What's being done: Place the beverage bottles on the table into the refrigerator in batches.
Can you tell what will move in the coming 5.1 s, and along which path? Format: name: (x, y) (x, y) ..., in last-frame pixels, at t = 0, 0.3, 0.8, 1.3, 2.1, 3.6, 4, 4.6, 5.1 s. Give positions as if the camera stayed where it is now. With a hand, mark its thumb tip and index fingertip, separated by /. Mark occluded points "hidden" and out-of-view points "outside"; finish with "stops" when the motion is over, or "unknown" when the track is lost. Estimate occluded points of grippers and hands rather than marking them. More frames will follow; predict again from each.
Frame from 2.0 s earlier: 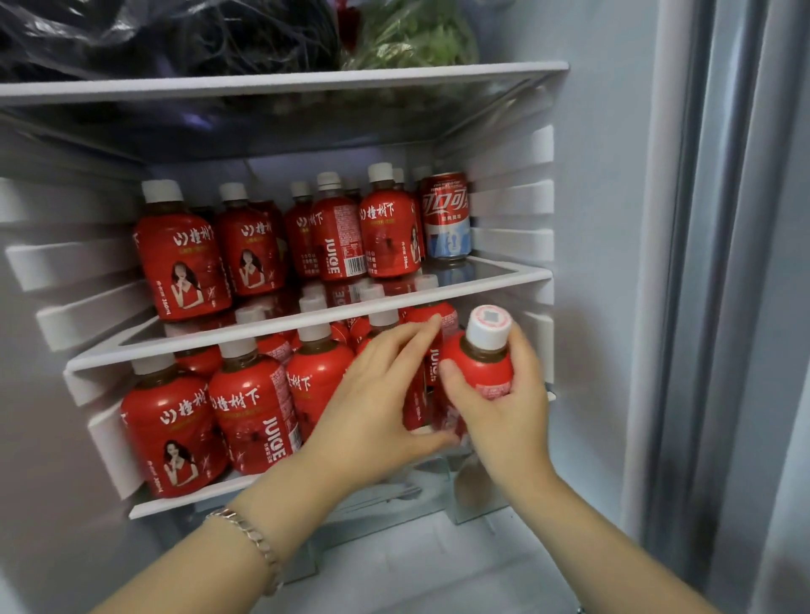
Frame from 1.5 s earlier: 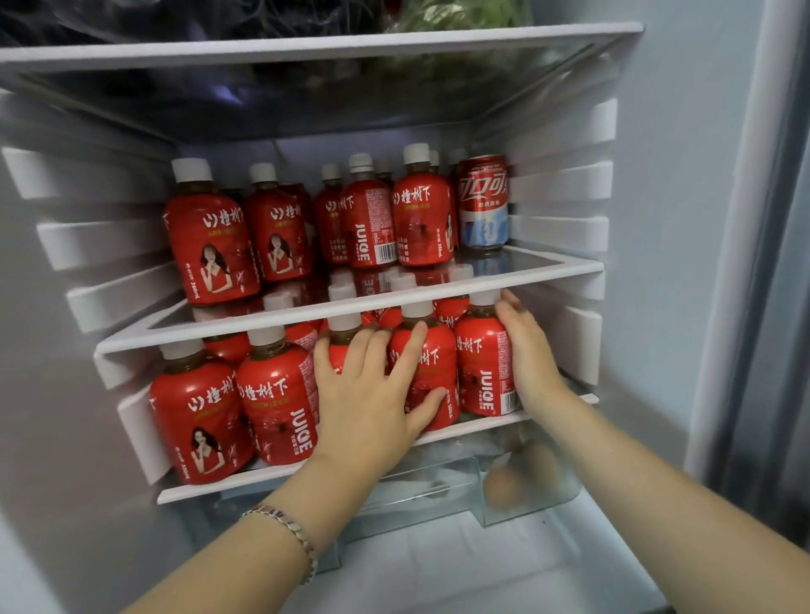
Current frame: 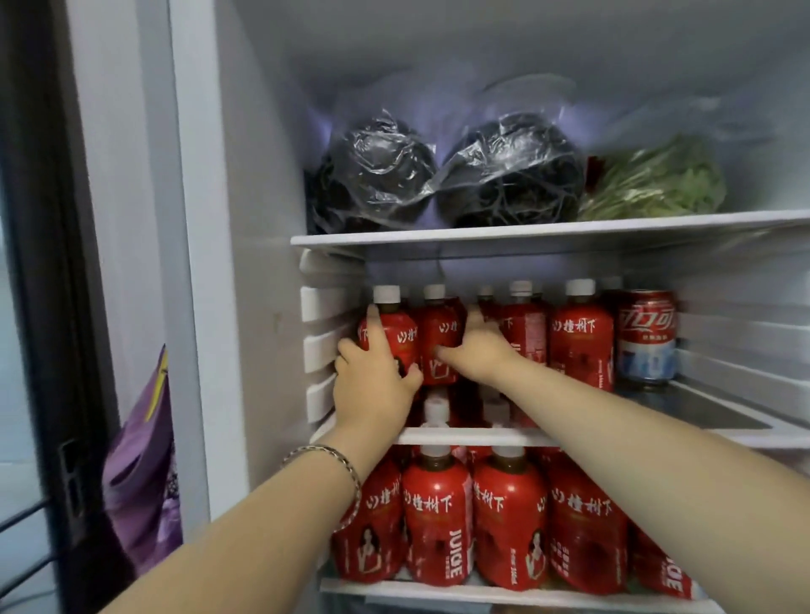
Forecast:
red juice bottle with white cap: (438, 339) (430, 339) (525, 355) (540, 345) (540, 345) (533, 349) (438, 340) stops
left hand: (416, 362)/(368, 300) (409, 356)/(362, 298) (405, 359)/(360, 302) (399, 359)/(355, 299) (397, 358)/(369, 303) (405, 372)/(388, 304) stops
right hand: (430, 347)/(464, 300) (403, 320)/(451, 291) (498, 338)/(499, 293) (399, 369)/(397, 344) (413, 353)/(404, 342) (498, 365)/(557, 305) (414, 365)/(456, 319) (416, 371)/(434, 335) (449, 355)/(454, 323)

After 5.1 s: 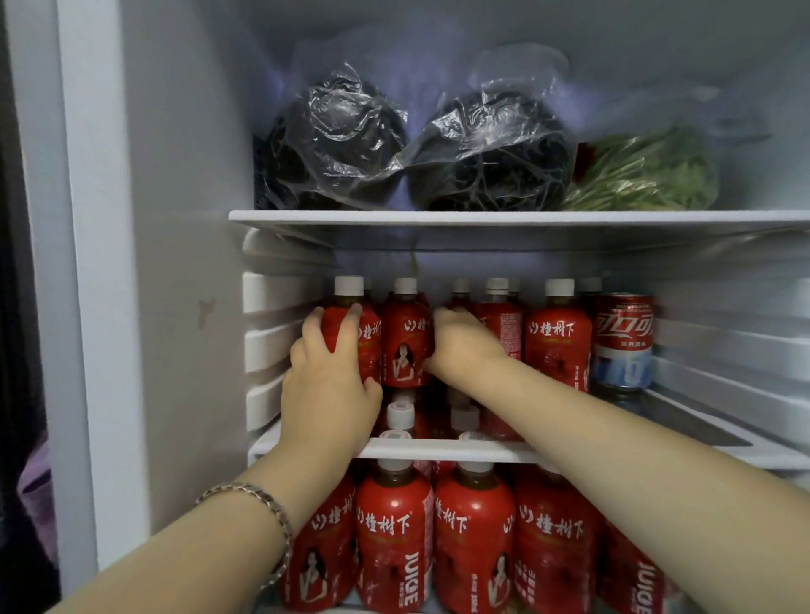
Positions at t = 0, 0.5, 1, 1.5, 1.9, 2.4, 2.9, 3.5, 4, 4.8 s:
red juice bottle with white cap: (558, 341) (568, 350) (415, 358) (403, 349) (413, 346) (423, 343) (431, 347) (431, 344) (416, 341) (417, 346)
red juice bottle with white cap: (500, 325) (500, 325) (500, 325) (500, 325) (498, 340) (468, 340) (468, 342) (451, 303) stops
red juice bottle with white cap: hidden hidden (521, 314) (521, 314) (521, 314) (521, 314) (521, 314) (522, 335) (512, 332) (484, 358)
left hand: (371, 372)/(355, 294) (375, 368)/(358, 296) (370, 360)/(355, 294) (376, 367)/(361, 312) (438, 358)/(401, 284) stops
right hand: (425, 357)/(433, 322) (536, 338)/(608, 282) (387, 354)/(424, 305) (389, 374)/(416, 341) (485, 342)/(525, 312) (451, 367)/(447, 343) (460, 384)/(469, 336) (505, 315)/(496, 284) (479, 343)/(484, 297) (450, 367)/(470, 282)

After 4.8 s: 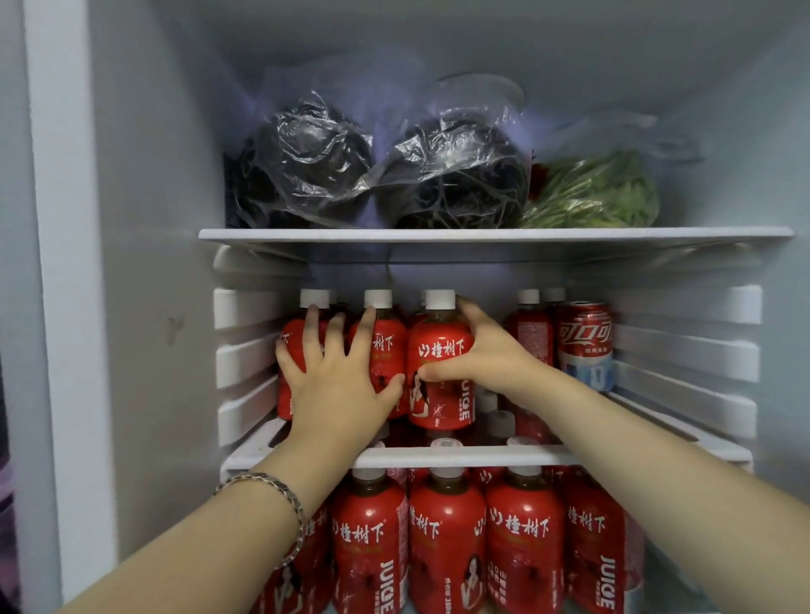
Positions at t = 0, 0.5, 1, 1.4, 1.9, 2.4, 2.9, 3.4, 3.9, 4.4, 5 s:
red juice bottle with white cap: (310, 351) (307, 353) (310, 352) (311, 346) (326, 341) stops
red juice bottle with white cap: (381, 356) (376, 356) (378, 357) (377, 353) (380, 303) stops
red juice bottle with white cap: (529, 338) (529, 338) (526, 347) (525, 351) (434, 374) (301, 365) (280, 373) (288, 367) (290, 367) (280, 371) (279, 383)
red and blue Coca-Cola can: (585, 347) (585, 347) (585, 347) (585, 347) (585, 347) (585, 347) (584, 350) (560, 340) (393, 377) (361, 373) (378, 365)
red juice bottle with white cap: (554, 314) (554, 314) (554, 314) (554, 314) (554, 314) (554, 314) (554, 314) (554, 314) (554, 314) (554, 314) (558, 342)
left hand: (405, 363)/(368, 292) (395, 367)/(367, 297) (398, 367)/(367, 296) (395, 358)/(366, 294) (464, 448)/(394, 317) (330, 427)/(337, 351) (327, 418)/(322, 352) (326, 414)/(328, 349) (330, 387)/(329, 343) (343, 381)/(322, 318) (394, 374)/(384, 318)
right hand: (418, 376)/(437, 293) (423, 385)/(444, 301) (502, 353)/(493, 309) (495, 359)/(496, 321) (396, 362)/(402, 297) (494, 347)/(477, 327) (559, 346)/(587, 305) (522, 332)/(571, 285) (365, 334)/(407, 297) (343, 390)/(394, 292) (540, 334)/(539, 282)

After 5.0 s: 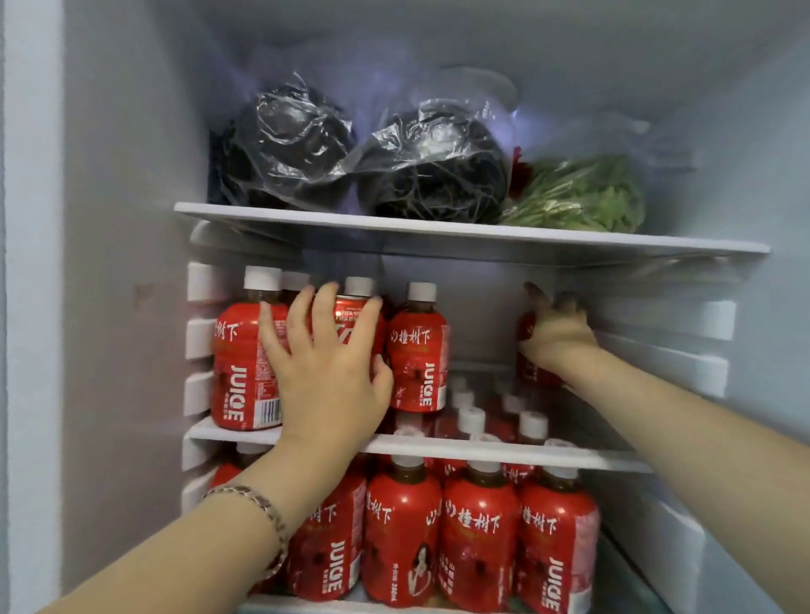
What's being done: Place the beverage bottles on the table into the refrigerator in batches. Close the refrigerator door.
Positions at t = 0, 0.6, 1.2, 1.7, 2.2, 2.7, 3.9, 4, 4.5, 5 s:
red juice bottle with white cap: (252, 357) (252, 357) (263, 347) (261, 346) (239, 373) (239, 373) (239, 373) (239, 373) (239, 373) hidden
red and blue Coca-Cola can: (356, 348) (353, 347) (341, 361) (338, 359) (343, 375) (343, 375) (343, 375) (343, 375) (343, 375) hidden
red juice bottle with white cap: (538, 342) (522, 334) (425, 365) (412, 365) (401, 335) (401, 335) (401, 335) (401, 335) hidden hidden
left hand: (368, 358)/(362, 303) (372, 347)/(365, 297) (351, 361)/(306, 289) (356, 366)/(291, 291) (343, 485)/(321, 511) unknown
right hand: (522, 333)/(527, 281) (494, 337)/(511, 275) (388, 368)/(448, 277) (377, 353)/(439, 290) (487, 568)/(499, 567) unknown

